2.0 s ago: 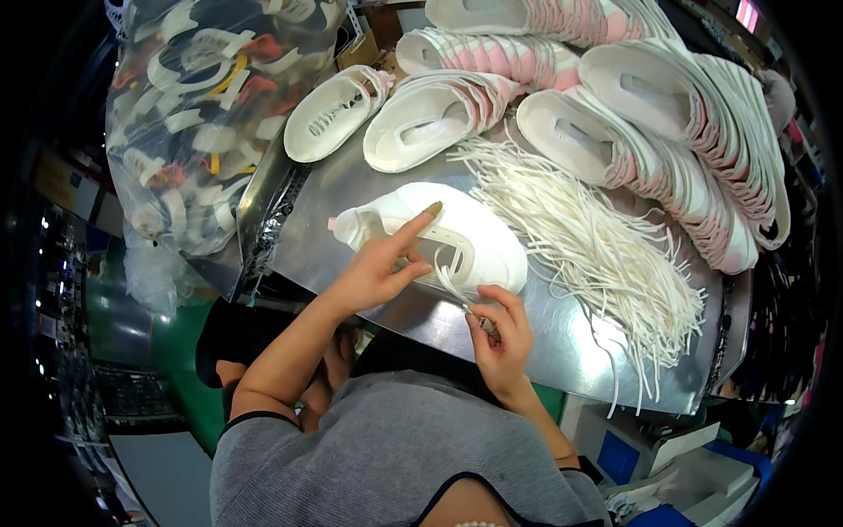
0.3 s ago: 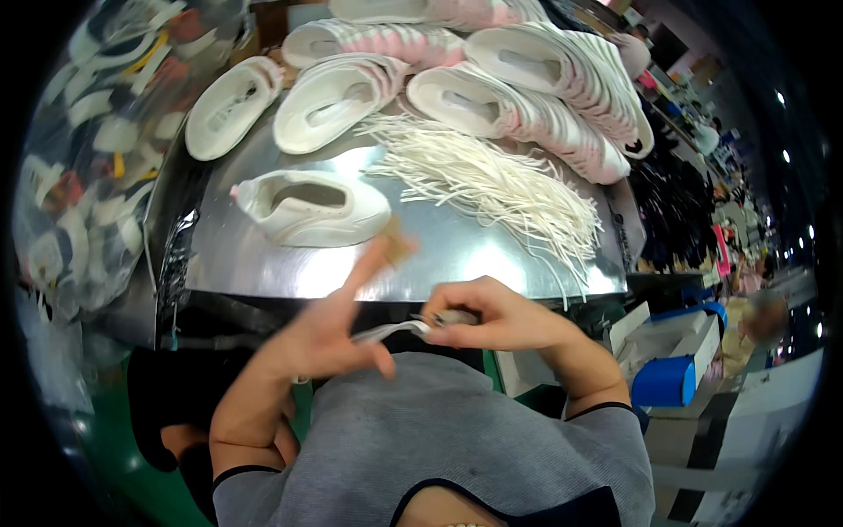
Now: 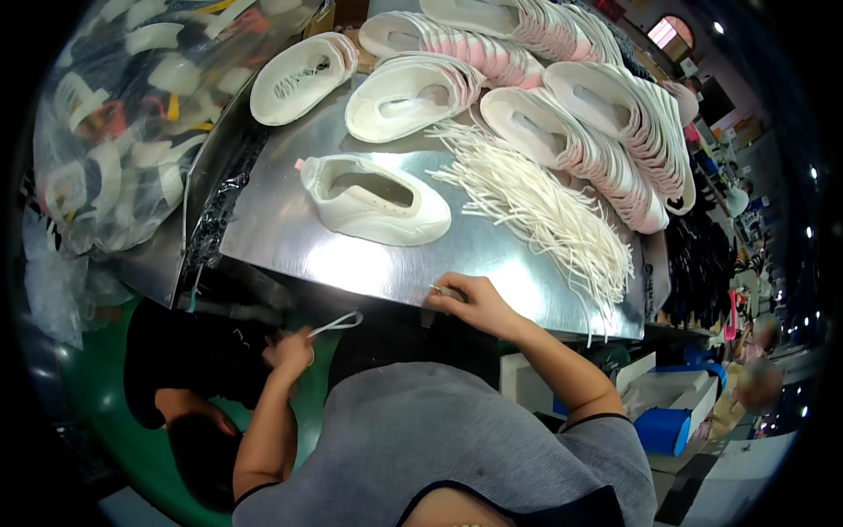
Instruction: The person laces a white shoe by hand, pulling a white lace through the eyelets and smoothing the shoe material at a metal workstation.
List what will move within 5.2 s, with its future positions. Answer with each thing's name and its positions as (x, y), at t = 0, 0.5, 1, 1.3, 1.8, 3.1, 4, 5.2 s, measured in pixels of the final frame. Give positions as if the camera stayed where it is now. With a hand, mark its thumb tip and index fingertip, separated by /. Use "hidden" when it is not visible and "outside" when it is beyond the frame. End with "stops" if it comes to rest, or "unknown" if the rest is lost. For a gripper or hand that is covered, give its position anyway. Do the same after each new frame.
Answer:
white shoe upper with pink heel tab: (375, 202) (375, 202) (375, 202) (375, 202) (375, 200) (403, 233) (389, 250) (411, 226)
white shoelace: hidden hidden (466, 133) (502, 130) (706, 253) (448, 256) (442, 263) (450, 260)
small metal thread snips: (447, 291) (527, 163) (475, 117) hidden hidden (474, 257) hidden (511, 228)
left hand: (320, 338)/(320, 337) (334, 283)/(324, 271) (330, 301)/(319, 292) (354, 311)/(343, 302) (360, 211)/(355, 188) (434, 238)/(439, 243) (424, 262)/(424, 251) (425, 263)/(424, 249)
right hand: (432, 299)/(435, 296) (516, 167)/(516, 160) (469, 125)/(476, 127) (502, 107)/(503, 107) (811, 264)/(810, 256) (457, 249)/(451, 253) (456, 255)/(450, 256) (493, 221)/(495, 217)

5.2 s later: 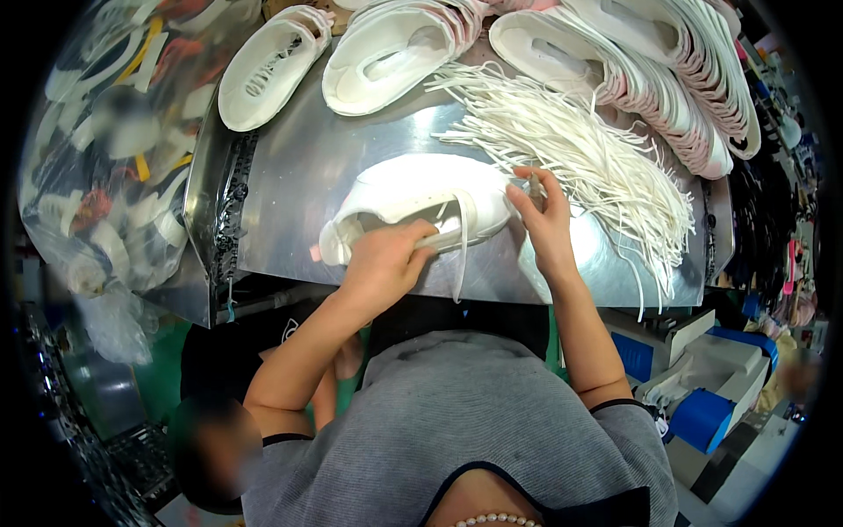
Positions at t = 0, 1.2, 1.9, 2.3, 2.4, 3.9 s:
white shoe upper with pink heel tab: (419, 204) (426, 202) (440, 196) (428, 206) (433, 202) (442, 206)
white shoelace: (462, 244) (490, 241) (475, 234) (471, 236) (476, 233) (461, 259)
small metal thread snips: (536, 192) (494, 196) (489, 244) (482, 242) hidden hidden
left hand: (433, 252)/(431, 234) (467, 234)/(458, 220) (468, 224)/(453, 227) (460, 245)/(461, 234) (460, 253)/(467, 240) (455, 226)/(450, 222)
right hand: (512, 188)/(516, 179) (478, 202)/(482, 184) (490, 246)/(494, 247) (489, 248)/(493, 245) (485, 252)/(487, 243) (503, 229)/(514, 203)

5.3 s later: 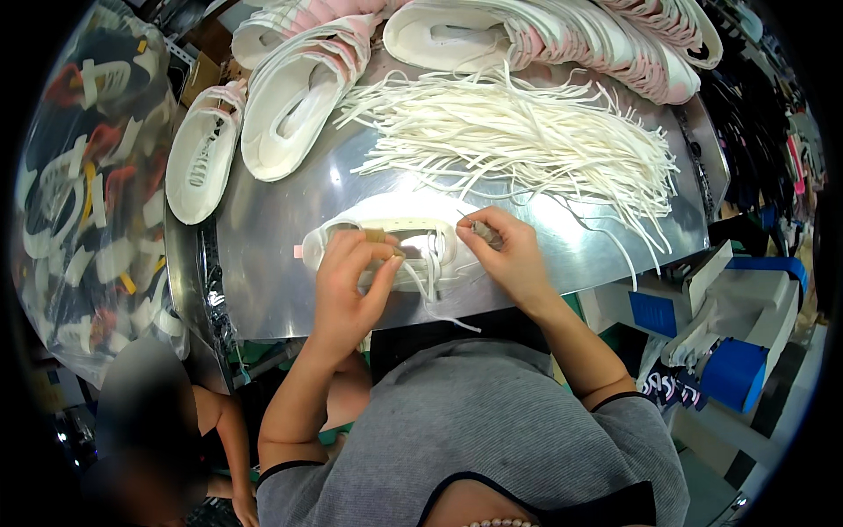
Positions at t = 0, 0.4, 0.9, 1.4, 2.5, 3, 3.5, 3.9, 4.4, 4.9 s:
white shoe upper with pink heel tab: (402, 244) (399, 236) (403, 238) (375, 229) (375, 229) (375, 229) (375, 229) (375, 229) (365, 228) (401, 233)
white shoelace: (428, 283) (433, 289) (611, 194) (428, 380) hidden hidden hidden hidden hidden hidden
white shoelace: hidden hidden hidden hidden hidden (501, 60) (515, 82) (589, 270) (388, 246) (442, 262)
small metal thread snips: (483, 232) (442, 230) (458, 285) (479, 363) hidden hidden (555, 39) (704, 225) hidden hidden
left hand: (397, 265)/(392, 260) (408, 258)/(399, 225) (397, 240)/(394, 212) (470, 414)/(441, 294) (355, 257)/(347, 247) (420, 333)/(421, 317) (429, 308)/(432, 272) (470, 357)/(482, 331) (353, 250)/(338, 251) (414, 183)/(432, 212)
right hand: (462, 234)/(465, 227) (433, 241)/(449, 229) (726, 203)/(718, 212) (461, 387)/(459, 372) (478, 219)/(486, 221) (513, 62)/(510, 54) (523, 42)/(513, 50) (673, 211)/(664, 208) (395, 206)/(396, 211) (434, 193)/(437, 198)

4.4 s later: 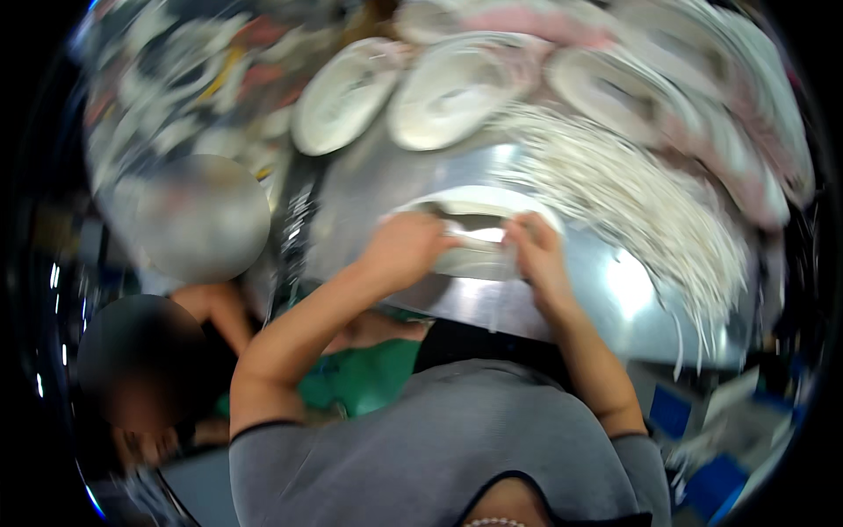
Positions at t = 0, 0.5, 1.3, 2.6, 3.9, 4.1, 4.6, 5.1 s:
white shoe upper with pink heel tab: (472, 231) (500, 251) (460, 286) (510, 311) (503, 316) (490, 319) (440, 316) (416, 334)
white shoelace: (485, 257) (522, 296) (499, 316) hidden hidden (474, 376) stops
left hand: (452, 246)/(435, 240) (537, 211)/(541, 244) (474, 302)/(486, 296) (536, 337)/(535, 313) (471, 349)/(482, 325) (446, 336)/(454, 319) (433, 359)/(445, 345) (363, 378)/(360, 376)
right hand: (510, 224)/(507, 228) (548, 227)/(548, 233) (493, 318)/(493, 320) (569, 304)/(570, 292) (598, 316)/(617, 302) (655, 451)/(656, 446) (551, 367)/(549, 348) (555, 354)/(559, 343)

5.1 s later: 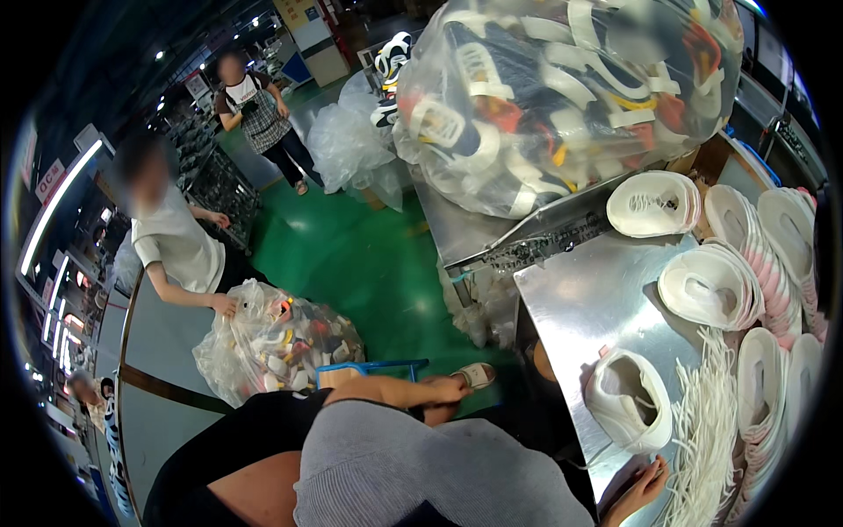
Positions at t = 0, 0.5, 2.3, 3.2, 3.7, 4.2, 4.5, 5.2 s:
white shoe upper with pink heel tab: (628, 401) (628, 401) (645, 403) (655, 415) (655, 421) stops
white shoelace: (599, 455) (599, 455) (617, 442) (653, 460) (679, 452) (653, 487) (652, 488) (646, 493)
small metal thread snips: hidden hidden (625, 449) (672, 465) (703, 447) (634, 467) (635, 461) (628, 461)
left hand: (465, 389)/(459, 385) (486, 400)/(478, 399) (629, 415)/(641, 410) (629, 436)/(636, 431) (637, 447)/(633, 436) (645, 439)/(647, 432) (645, 442)/(643, 435) (629, 450)/(636, 447)
right hand: (653, 462)/(652, 460) (616, 483)/(620, 479) (624, 441)/(623, 442) (671, 448)/(670, 447) (702, 440)/(703, 437) (632, 470)/(632, 471) (633, 469)/(629, 471) (626, 458)/(629, 465)

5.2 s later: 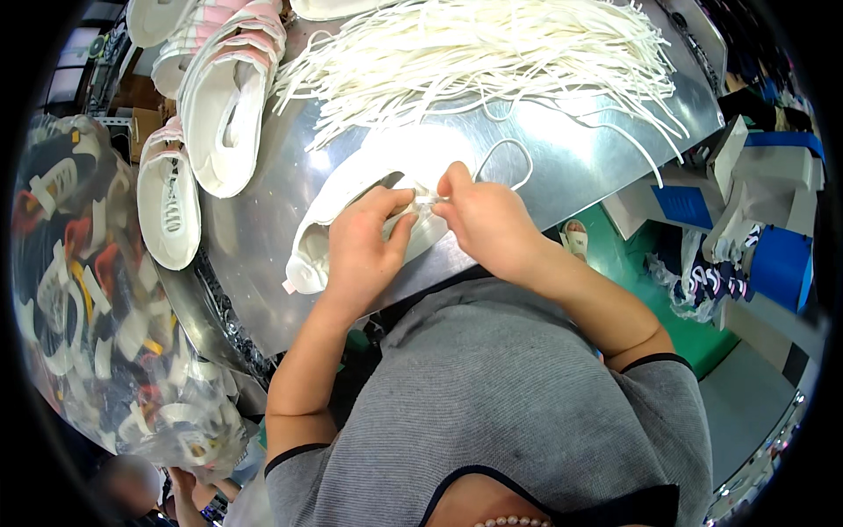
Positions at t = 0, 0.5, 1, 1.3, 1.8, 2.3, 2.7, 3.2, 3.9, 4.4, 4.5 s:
white shoe upper with pink heel tab: (375, 184) (360, 199) (363, 206) (372, 194) (365, 188) (407, 152) (395, 163) (397, 167) (385, 173) (393, 173) (388, 179)
white shoelace: (501, 152) (464, 234) (448, 255) (444, 246) (420, 246) (435, 169) (435, 169) (435, 169) (435, 169) (439, 182) (433, 179)
small metal thread snips: (441, 199) (476, 129) (465, 149) (477, 143) (479, 147) (526, 125) (521, 123) hidden hidden (443, 189) (447, 185)
left hand: (415, 216)/(413, 202) (402, 243)/(400, 231) (406, 225)/(409, 225) (375, 208)/(379, 202) (318, 214)/(317, 212) (261, 239)/(253, 223) (418, 195)/(410, 177) (428, 202)/(419, 189) (412, 217)/(402, 209) (423, 209)/(414, 199) (425, 212)/(412, 199)
right hand: (435, 208)/(448, 194) (448, 169)/(463, 128) (428, 172)/(442, 128) (440, 158)/(455, 132) (439, 166)/(452, 136) (500, 131)/(503, 115) (489, 131)/(498, 101) (632, 109)/(616, 98) (443, 188)/(425, 172) (462, 187)/(445, 169) (452, 191)/(437, 168)

